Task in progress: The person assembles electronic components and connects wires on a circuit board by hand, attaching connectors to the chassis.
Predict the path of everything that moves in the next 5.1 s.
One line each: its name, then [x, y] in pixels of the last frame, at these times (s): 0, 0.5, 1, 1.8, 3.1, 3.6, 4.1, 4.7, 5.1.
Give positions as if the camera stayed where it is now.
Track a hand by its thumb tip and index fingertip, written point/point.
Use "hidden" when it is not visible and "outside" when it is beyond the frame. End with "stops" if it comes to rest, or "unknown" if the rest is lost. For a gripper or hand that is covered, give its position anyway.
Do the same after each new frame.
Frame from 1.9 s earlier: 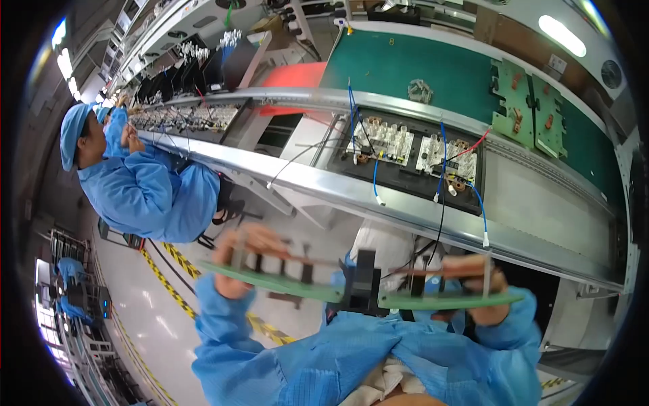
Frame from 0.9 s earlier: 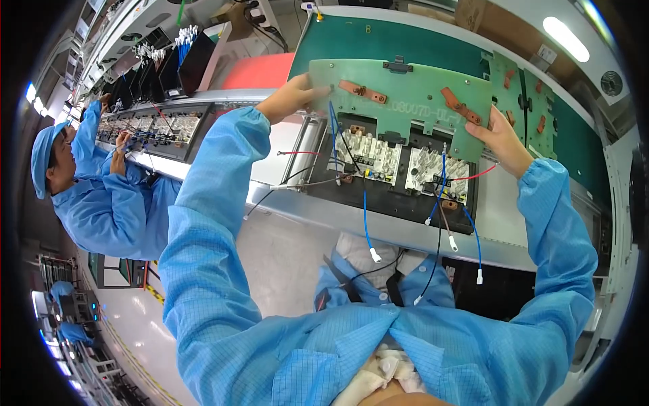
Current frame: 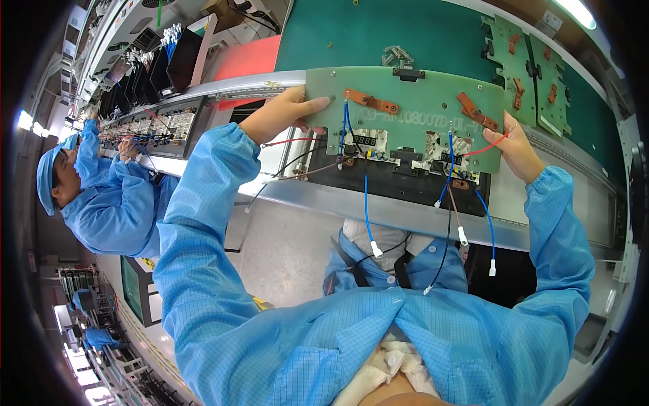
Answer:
green fixture cover plate: [406, 109] [409, 117] [409, 118] [408, 115] [412, 124] [412, 122] [411, 124] [408, 127] [406, 122]
left hand: [326, 100]/[327, 103] [332, 104]/[330, 114] [336, 105]/[338, 103] [340, 105]/[336, 94] [343, 105]/[339, 99] [344, 102]/[340, 96] [340, 99]/[348, 72] [336, 104]/[351, 78] [340, 103]/[354, 79]
right hand: [485, 131]/[478, 108] [485, 135]/[478, 112] [482, 137]/[477, 123] [481, 134]/[475, 122] [484, 144]/[491, 121] [483, 144]/[481, 119] [485, 140]/[487, 113] [481, 143]/[476, 112] [474, 139]/[469, 113]

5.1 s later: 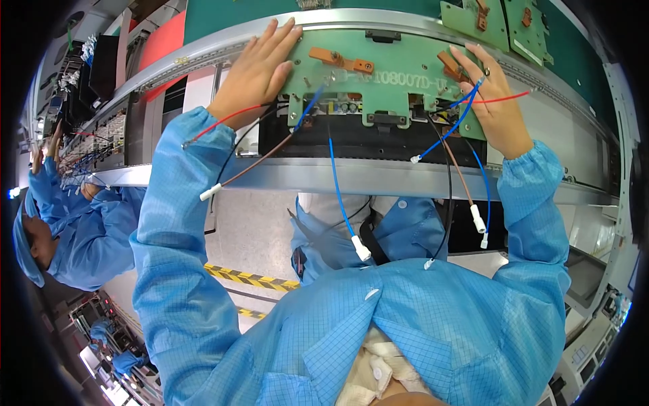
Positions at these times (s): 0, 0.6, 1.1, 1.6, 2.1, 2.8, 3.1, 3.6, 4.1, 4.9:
green fixture cover plate: [383, 75] [390, 58] [396, 80] stops
left hand: [286, 63]/[299, 29] [293, 59]/[302, 22] [306, 59]/[318, 21] [338, 47]/[355, 8] [353, 43]/outside [410, 85]/[450, 45] [408, 72]/[439, 38] [425, 66]/[441, 39] [422, 67]/[446, 34] [215, 77]/[227, 41]
right hand: [466, 85]/[457, 53] [475, 79]/[463, 45] [443, 49]/[422, 30] [397, 33]/[366, 7] [347, 38]/[331, 23] [378, 72]/[329, 31] [352, 61]/[327, 32] [352, 59]/[326, 27] [355, 53]/[328, 23] [507, 54]/[485, 32]

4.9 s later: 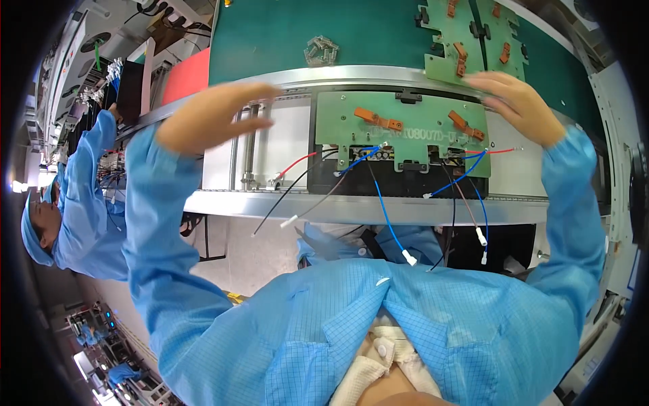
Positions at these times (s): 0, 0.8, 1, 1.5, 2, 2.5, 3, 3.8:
left hand: [273, 120]/[280, 91] [279, 261]/[277, 262] [363, 223]/[363, 207] [371, 206]/[380, 195] [351, 200]/[356, 190] [354, 212]/[355, 199] [355, 212]/[355, 200] [359, 232]/[358, 229]
right hand: [489, 101]/[472, 85] [480, 168]/[480, 157] [475, 172]/[477, 146] [458, 204]/[466, 171] [483, 180]/[484, 163] [516, 185]/[512, 171] [514, 182]/[511, 168] [447, 204]/[476, 176]

